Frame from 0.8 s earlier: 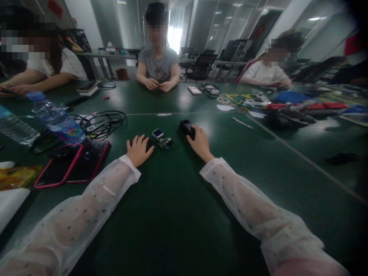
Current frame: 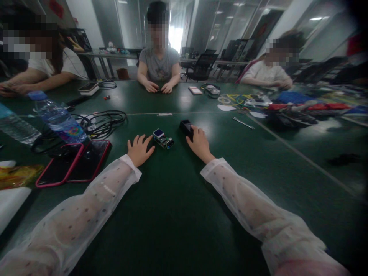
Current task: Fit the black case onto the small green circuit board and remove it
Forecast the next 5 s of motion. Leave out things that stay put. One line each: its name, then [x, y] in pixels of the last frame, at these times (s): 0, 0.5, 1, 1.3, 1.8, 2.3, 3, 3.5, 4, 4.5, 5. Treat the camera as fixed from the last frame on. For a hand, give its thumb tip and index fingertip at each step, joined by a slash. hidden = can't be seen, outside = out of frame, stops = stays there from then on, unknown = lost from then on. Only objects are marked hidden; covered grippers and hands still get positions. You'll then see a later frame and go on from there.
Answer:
black plastic case: [187, 129] [187, 129] [187, 129] [186, 129] [168, 133] [162, 138] stops
right hand: [188, 137]/[191, 126] [189, 137]/[192, 126] [188, 137]/[191, 126] [188, 136]/[191, 125] [172, 144]/[174, 127] [167, 150]/[166, 136] stops

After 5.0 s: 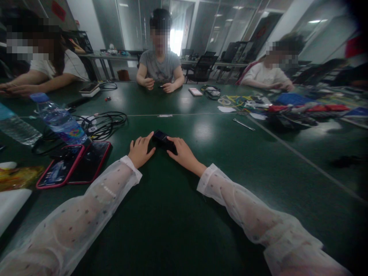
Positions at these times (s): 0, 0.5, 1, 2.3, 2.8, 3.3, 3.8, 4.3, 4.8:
black plastic case: [164, 141] [160, 142] [160, 142] [164, 140] [164, 137] [194, 124] [195, 128] [188, 128] [184, 130]
left hand: [154, 147]/[152, 132] [154, 148]/[150, 133] [154, 148]/[150, 134] [154, 148]/[154, 133] [154, 148]/[151, 133] [154, 147]/[152, 140] stops
right hand: [169, 151]/[167, 138] [170, 151]/[164, 141] [169, 151]/[164, 141] [169, 150]/[168, 139] [170, 149]/[169, 136] [195, 133]/[200, 123] [195, 135]/[200, 127] [191, 137]/[193, 127] [187, 139]/[188, 129]

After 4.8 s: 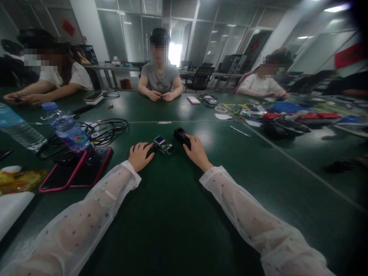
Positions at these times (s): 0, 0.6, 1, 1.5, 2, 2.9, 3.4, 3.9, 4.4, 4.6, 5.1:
black plastic case: [182, 137] [184, 137] [185, 137] [185, 138] [172, 137] [164, 146] stops

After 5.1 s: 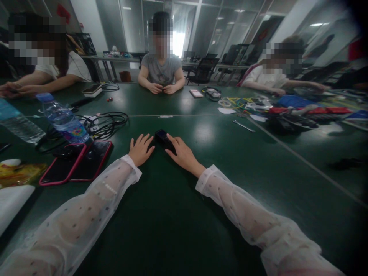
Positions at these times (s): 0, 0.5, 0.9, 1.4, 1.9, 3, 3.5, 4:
black plastic case: [164, 140] [164, 140] [165, 140] [167, 135] [193, 126] [185, 131] stops
right hand: [168, 150]/[168, 134] [169, 150]/[167, 136] [169, 150]/[167, 136] [171, 147]/[171, 131] [194, 133]/[200, 123] [185, 139]/[188, 128] [185, 140]/[188, 129] [183, 140]/[185, 129]

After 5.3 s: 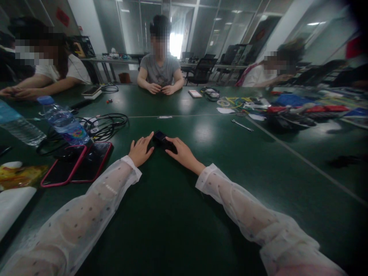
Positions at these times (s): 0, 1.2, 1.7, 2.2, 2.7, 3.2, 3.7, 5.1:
black plastic case: [164, 141] [165, 138] [165, 140] [165, 140] [165, 140] [165, 140] [187, 126] [189, 131]
left hand: [153, 147]/[152, 133] [153, 147]/[153, 141] [153, 147]/[154, 141] [153, 147]/[153, 133] [153, 147]/[154, 133] [153, 147]/[152, 133] [153, 147]/[154, 141] [153, 148]/[155, 140]
right hand: [168, 151]/[166, 139] [168, 150]/[167, 136] [168, 150]/[167, 137] [168, 150]/[168, 137] [168, 150]/[167, 138] [168, 151]/[167, 137] [189, 135]/[192, 123] [190, 138]/[194, 129]

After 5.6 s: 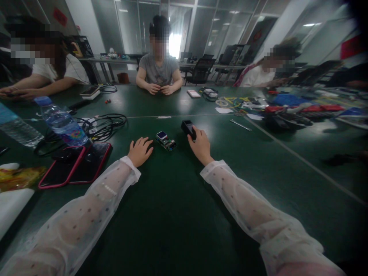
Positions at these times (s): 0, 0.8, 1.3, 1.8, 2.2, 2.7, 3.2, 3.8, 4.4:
black plastic case: [189, 130] [167, 140] [165, 140] [165, 141] [164, 142] [165, 140] [167, 140] [169, 139] [195, 126]
left hand: [152, 148]/[153, 141] [152, 148]/[153, 142] [152, 147]/[153, 133] [152, 147]/[153, 133] [152, 147]/[153, 133] [152, 147]/[151, 133] [152, 148]/[154, 142] stops
right hand: [190, 136]/[193, 127] [171, 148]/[171, 135] [170, 150]/[168, 138] [169, 150]/[168, 138] [166, 152]/[166, 140] [167, 150]/[168, 139] [169, 149]/[170, 137] [172, 146]/[174, 136] [195, 132]/[200, 128]

